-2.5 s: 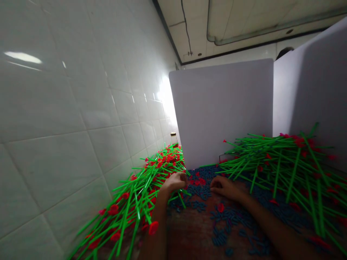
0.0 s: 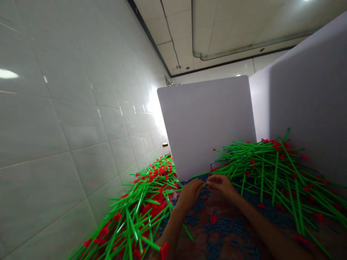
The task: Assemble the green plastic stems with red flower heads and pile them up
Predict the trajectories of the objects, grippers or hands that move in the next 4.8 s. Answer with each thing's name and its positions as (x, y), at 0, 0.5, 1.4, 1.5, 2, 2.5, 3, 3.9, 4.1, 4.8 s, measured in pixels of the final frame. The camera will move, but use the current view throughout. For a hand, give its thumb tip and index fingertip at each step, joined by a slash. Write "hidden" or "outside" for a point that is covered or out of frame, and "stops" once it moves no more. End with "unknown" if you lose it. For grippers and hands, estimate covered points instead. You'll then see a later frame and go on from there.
green stem with red flower head: (192, 186) (193, 188) (195, 187) (195, 188) (195, 186) (195, 187) (196, 188) (194, 184) (196, 175) (210, 171)
left hand: (204, 187)/(205, 188) (202, 188)/(205, 189) (204, 188)/(207, 188) (205, 188)/(206, 188) (206, 187)/(207, 187) (205, 187)/(207, 189) (207, 188)/(209, 189) (212, 189)/(214, 189) (220, 203)/(221, 203) (213, 190)/(217, 187)
right hand: (208, 183)/(208, 182) (208, 185)/(208, 188) (209, 182)/(208, 186) (209, 181)/(207, 184) (212, 176)/(207, 182) (209, 181)/(210, 186) (210, 182)/(212, 188) (211, 179)/(211, 183) (210, 180)/(206, 185) unknown

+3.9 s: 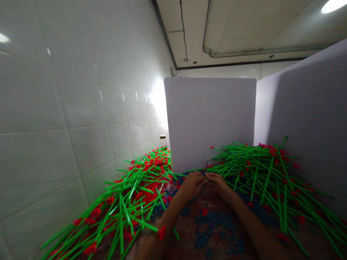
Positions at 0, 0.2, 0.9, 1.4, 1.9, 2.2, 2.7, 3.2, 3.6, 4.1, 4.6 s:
green stem with red flower head: (188, 177) (191, 169) (206, 167) (217, 165) (216, 164) (213, 165) (258, 134) hidden hidden hidden hidden
left hand: (205, 184)/(207, 184) (211, 197)/(212, 197) (207, 185)/(211, 182) (194, 175)/(197, 174) (188, 175)/(190, 174) (183, 179)/(186, 177) (180, 175)/(182, 174) (180, 186)/(183, 184) (185, 189)/(184, 185) (182, 185)/(186, 182) (177, 184)/(183, 183)

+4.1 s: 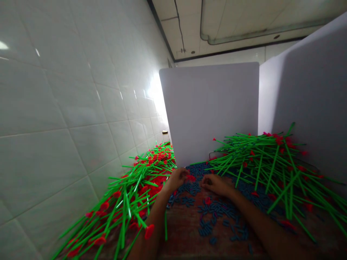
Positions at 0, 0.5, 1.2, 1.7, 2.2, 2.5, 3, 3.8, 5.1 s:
green stem with red flower head: (166, 220) (166, 220) (166, 220) (166, 220) (166, 220) (162, 209) (174, 171) (182, 174) (187, 160)
left hand: (184, 177)/(188, 174) (180, 176)/(186, 175) (180, 177)/(183, 175) (179, 172)/(182, 170) (163, 175)/(166, 168) (164, 178)/(170, 173) (186, 168)/(191, 164) (198, 174)/(203, 173) (210, 175)/(212, 173)
right hand: (203, 185)/(202, 184) (205, 176)/(205, 178) (207, 178)/(204, 178) (209, 176)/(205, 174) (203, 184)/(202, 183) (205, 177)/(204, 178) (204, 172)/(204, 174) (204, 170)/(204, 171) (210, 164)/(206, 167)

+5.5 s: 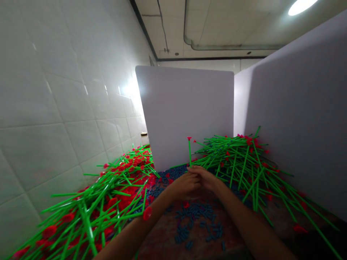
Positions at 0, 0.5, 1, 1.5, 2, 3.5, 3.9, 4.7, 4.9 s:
green stem with red flower head: (190, 157) (198, 164) (191, 163) (193, 162) (186, 162) hidden hidden hidden hidden
green plastic stem: (104, 234) (104, 234) (104, 234) (104, 234) (104, 234) (104, 234) (104, 234) (161, 170) (166, 168)
red flower head: (147, 213) (147, 213) (147, 213) (147, 213) (147, 213) (147, 213) (147, 213) (178, 154) (185, 159)
left hand: (199, 194)/(202, 191) (171, 171)/(172, 169) (166, 178)/(168, 177) (167, 178)/(169, 177) (166, 176)/(167, 175) (159, 136)/(165, 133) (218, 198)/(220, 198) (174, 166)/(174, 168) (179, 164)/(177, 166)
right hand: (189, 169)/(191, 171) (195, 158)/(194, 170) (189, 165)/(196, 177) (189, 167)/(198, 178) (185, 174)/(192, 183) (182, 185)/(184, 185) (181, 182)/(182, 182) (184, 172)/(183, 174) (191, 164)/(190, 164)

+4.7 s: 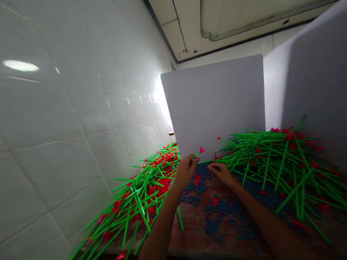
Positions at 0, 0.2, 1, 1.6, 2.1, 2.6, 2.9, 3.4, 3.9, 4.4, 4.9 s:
green plastic stem: (187, 164) (191, 163) (200, 177) (201, 180) (203, 181) (202, 182) (200, 180) (196, 175) (185, 162) (197, 171) (199, 172)
red flower head: (202, 150) (209, 155) (229, 175) (229, 179) (228, 176) (227, 178) (225, 176) (217, 166) (185, 147) (193, 148) (196, 149)
left hand: (199, 161)/(199, 163) (204, 159)/(202, 161) (222, 178)/(219, 179) (223, 180)/(221, 181) (224, 179)/(222, 180) (223, 180)/(220, 182) (223, 181)/(219, 183) (211, 169)/(209, 174) (187, 153)/(190, 162) (193, 153)/(196, 165) (197, 155)/(198, 166)
right hand: (209, 168)/(208, 169) (215, 160)/(214, 160) (218, 161)/(215, 158) (220, 160)/(217, 158) (219, 162)/(218, 159) (219, 164)/(217, 161) (219, 165)/(217, 162) (222, 159)/(221, 158) (208, 166)/(206, 167) (210, 148)/(209, 153) (193, 149)/(200, 152)

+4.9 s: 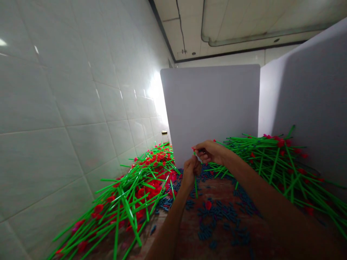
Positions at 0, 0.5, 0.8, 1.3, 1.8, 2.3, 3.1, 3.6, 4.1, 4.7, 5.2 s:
green plastic stem: (196, 173) (194, 174) (199, 167) (185, 173) (192, 164) (192, 176) (193, 175) (191, 174) (193, 173) (193, 177) (193, 181)
red flower head: (194, 149) (193, 150) (198, 150) (204, 170) (211, 172) hidden hidden hidden hidden hidden hidden
left hand: (194, 156)/(194, 167) (194, 157)/(198, 165) (199, 157)/(201, 167) (171, 154)/(176, 161) (188, 161)/(188, 169) (206, 173)/(206, 175) (205, 171)/(202, 174) (205, 172)/(203, 175) (207, 171)/(206, 173) (206, 175)/(205, 180) (207, 181)/(207, 182)
right hand: (192, 149)/(198, 153) (192, 149)/(198, 155) (197, 150)/(202, 156) (202, 167)/(200, 168) (209, 166)/(206, 166) (213, 165)/(212, 165) (214, 167)/(211, 167) (214, 170)/(210, 169) (216, 168)/(211, 167) (215, 174)/(214, 176) (216, 181)/(216, 182)

